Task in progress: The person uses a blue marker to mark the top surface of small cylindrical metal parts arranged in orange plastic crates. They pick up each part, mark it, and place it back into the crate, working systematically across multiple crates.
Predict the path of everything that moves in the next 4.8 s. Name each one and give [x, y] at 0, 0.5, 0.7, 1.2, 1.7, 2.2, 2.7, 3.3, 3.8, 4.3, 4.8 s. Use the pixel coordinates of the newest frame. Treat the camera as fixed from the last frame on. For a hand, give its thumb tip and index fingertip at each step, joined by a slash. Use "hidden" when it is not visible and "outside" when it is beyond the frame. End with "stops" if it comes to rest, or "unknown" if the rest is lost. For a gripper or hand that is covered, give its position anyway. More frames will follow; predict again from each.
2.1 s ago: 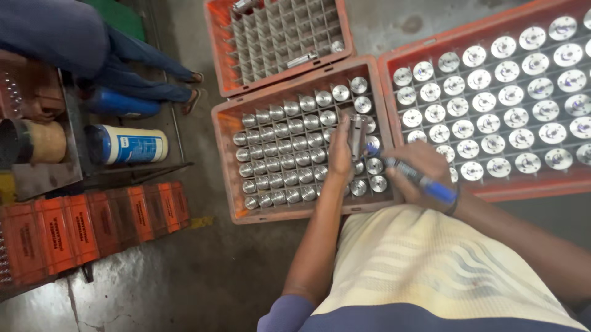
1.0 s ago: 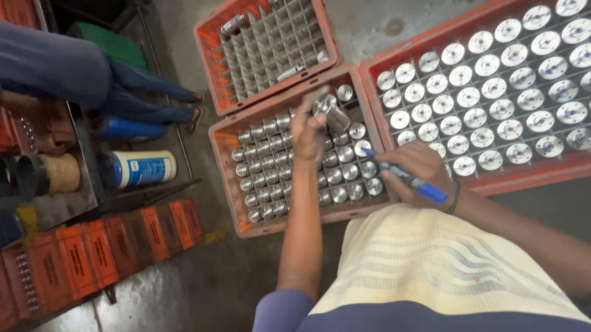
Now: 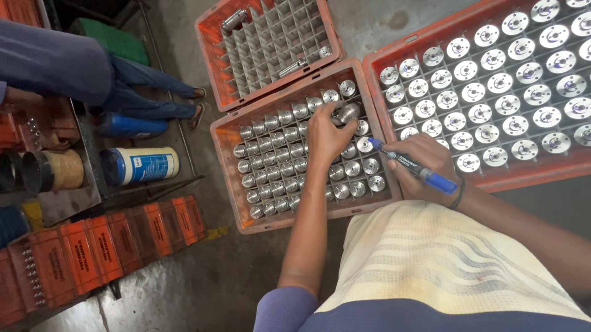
blue marker: [414, 166] [426, 152] [390, 182] [403, 176] [415, 165] [449, 139] [409, 162] [411, 159] [426, 160] [394, 176] [402, 191]
small steel cylinder: [345, 114] [353, 102] stops
small steel cylinder: [331, 97] [324, 95] [333, 127] [353, 138] [329, 93] stops
small steel cylinder: [347, 89] [347, 89] [347, 89] [347, 89] [347, 89] [351, 69] [358, 129] [345, 86] stops
small steel cylinder: [352, 169] [352, 169] [352, 169] [352, 169] [352, 169] [352, 169] [352, 169] [352, 169] [351, 164] [345, 143] [350, 156]
left hand: [355, 119]/[340, 101] [319, 94]/[312, 78] [313, 104]/[336, 99] [357, 118]/[353, 113] [337, 99]/[324, 80] [337, 71]/[339, 52] [345, 110]/[363, 110] [336, 97]/[324, 82] [360, 170]/[341, 158] [339, 128]/[352, 124] [340, 144]/[348, 140]
right hand: [392, 161]/[389, 148] [399, 148]/[395, 135] [372, 177]/[366, 164] [381, 174]/[375, 162] [392, 161]/[390, 148] [421, 135]/[417, 121] [386, 157]/[382, 144] [390, 154]/[386, 140] [403, 153]/[400, 141] [374, 175]/[368, 163] [380, 188]/[374, 176]

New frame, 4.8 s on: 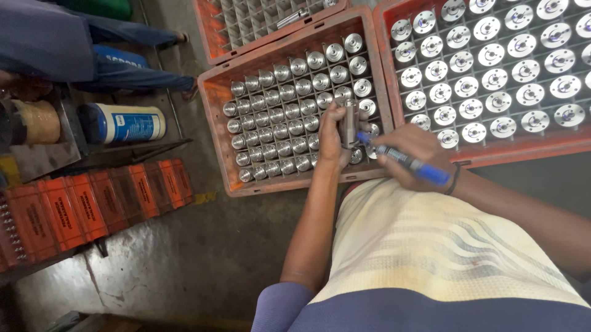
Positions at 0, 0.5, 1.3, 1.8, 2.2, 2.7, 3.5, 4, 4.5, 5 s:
blue marker: [404, 160] [423, 144] [408, 164] [424, 152] [426, 145] [402, 160] [429, 148] [417, 174] [407, 174] [461, 147]
small steel cylinder: [371, 130] [371, 130] [357, 114] [356, 123] [369, 129] stops
small steel cylinder: [355, 155] [355, 155] [355, 155] [355, 152] [355, 149] [348, 123] [356, 152] hidden hidden hidden
small steel cylinder: [374, 148] [374, 148] [374, 148] [374, 148] [374, 148] [374, 148] [374, 148] [348, 126] [356, 128] [366, 146]
left hand: [342, 107]/[350, 104] [370, 140]/[357, 122] [343, 93]/[368, 98] [364, 124]/[359, 114] [358, 159]/[342, 149] [336, 105]/[353, 103] [355, 156]/[355, 141] [339, 123]/[349, 108] [358, 112]/[355, 103] [354, 142]/[359, 135]
right hand: [381, 155]/[376, 142] [399, 137]/[398, 123] [384, 159]/[377, 149] [399, 144]/[397, 131] [400, 139]/[399, 124] [379, 150]/[375, 139] [405, 141]/[403, 128] [393, 164]/[390, 153] [385, 169]/[381, 159] [433, 138]/[431, 124]

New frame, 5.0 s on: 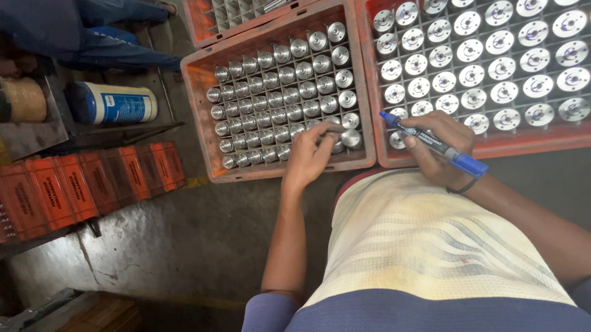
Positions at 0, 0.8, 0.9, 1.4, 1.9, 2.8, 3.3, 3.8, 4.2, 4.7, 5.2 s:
blue marker: [434, 145] [480, 129] [477, 129] [479, 119] outside [589, 153] [553, 170] [556, 157] [562, 143] [529, 154] [533, 161]
small steel cylinder: [347, 138] hidden hidden hidden hidden [360, 148] stops
flat-topped steel cylinder: [398, 116] [398, 116] [398, 116] [398, 116] [398, 116] [466, 125] [447, 123] [405, 114] [400, 117] [394, 121] [394, 121]
flat-topped steel cylinder: hidden [400, 106] [400, 106] [400, 106] [400, 106] [400, 106] hidden hidden hidden [416, 115] [418, 121]
left hand: [333, 134]/[340, 127] [377, 123]/[359, 99] [380, 120]/[358, 93] [368, 113]/[347, 87] [410, 122]/[386, 101] [439, 103]/[457, 103] [423, 104]/[433, 91] [414, 116]/[390, 107] [427, 117]/[401, 113] [418, 98]/[430, 92] [435, 104]/[433, 90]
right hand: [408, 134]/[406, 120] [453, 124]/[447, 109] [448, 119]/[444, 107] [459, 113]/[457, 98] outside [553, 152]/[542, 134] [517, 166]/[506, 154] [524, 153]/[515, 139] [534, 139]/[525, 124] [503, 153]/[499, 140] [506, 158]/[497, 145]

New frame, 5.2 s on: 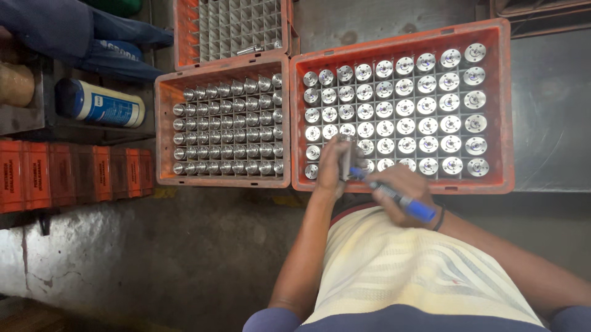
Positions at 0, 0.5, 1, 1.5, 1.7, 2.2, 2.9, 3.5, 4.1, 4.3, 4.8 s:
blue marker: [393, 195] [427, 181] [398, 205] [410, 198] [405, 199] [440, 187] [412, 204] [451, 191] [464, 185] [463, 189] [442, 191]
flat-topped steel cylinder: [345, 160] [325, 151] hidden hidden hidden hidden [329, 150] stops
flat-topped steel cylinder: [342, 144] [342, 144] [344, 142] [357, 153] [346, 154] hidden hidden hidden [354, 149] [351, 149] [344, 149]
flat-topped steel cylinder: [365, 147] [365, 147] [365, 147] [365, 147] [365, 147] [363, 145] [375, 155] [367, 149] [378, 149] [378, 149] hidden
left hand: [346, 144]/[350, 135] [338, 151]/[329, 138] [334, 127]/[353, 123] [360, 140]/[359, 133] [347, 138]/[351, 135] [363, 152]/[348, 137] [375, 141]/[371, 136] [377, 158]/[365, 135] [372, 149]/[352, 130] [388, 162]/[366, 148] [383, 130]/[398, 133]
right hand: [377, 190]/[370, 179] [409, 173]/[406, 161] [384, 198]/[381, 185] [391, 190]/[386, 178] [387, 194]/[384, 182] [421, 176]/[420, 163] [396, 198]/[394, 185] [432, 183]/[432, 168] [445, 172]/[444, 160] [444, 177]/[443, 164] [422, 182]/[422, 168]

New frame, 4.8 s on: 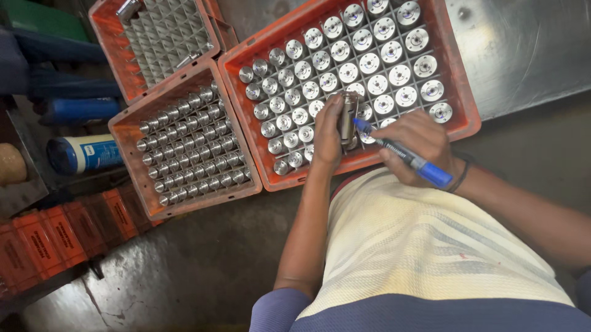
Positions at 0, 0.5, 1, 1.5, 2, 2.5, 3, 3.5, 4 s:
blue marker: [404, 153] [400, 173] [439, 143] [457, 138] [432, 152] [450, 145] [466, 139] [440, 148] [455, 147]
flat-topped steel cylinder: hidden hidden hidden [348, 107] [361, 116] [359, 115] hidden hidden hidden
flat-topped steel cylinder: [347, 116] [347, 128] [342, 122] [332, 124] [322, 127] stops
left hand: [337, 101]/[355, 98] [339, 110]/[342, 104] [357, 124]/[339, 110] [355, 111]/[341, 97] [347, 93]/[370, 98] [370, 126]/[353, 104] [378, 112]/[362, 94] [360, 85]/[374, 91] [385, 119]/[372, 97]
right hand: [382, 149]/[378, 136] [381, 169]/[374, 156] [415, 133]/[412, 119] [432, 128]/[428, 113] [406, 147]/[404, 132] [428, 136]/[423, 123] [442, 127]/[438, 113] [415, 140]/[414, 126] [433, 137]/[430, 124]

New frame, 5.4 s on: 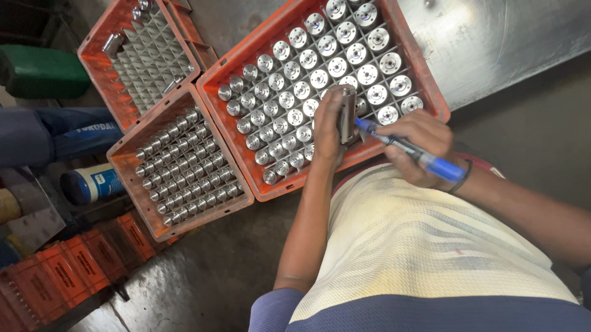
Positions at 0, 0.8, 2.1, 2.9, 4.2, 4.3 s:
blue marker: [411, 150] [427, 141] [404, 157] [402, 155] [390, 148] [390, 151]
flat-topped steel cylinder: [346, 114] [363, 130] [338, 138] stops
flat-topped steel cylinder: hidden hidden [339, 127] [312, 140] [314, 150] hidden
left hand: [335, 97]/[347, 92] [355, 130]/[336, 145] [338, 107]/[338, 98] [320, 141]/[307, 131] [321, 158]/[304, 149] [311, 153]/[299, 141]
right hand: [386, 145]/[382, 132] [404, 135]/[400, 122] [380, 153]/[373, 140] [375, 149]/[368, 139] [368, 147]/[362, 135] [365, 147]/[359, 136]

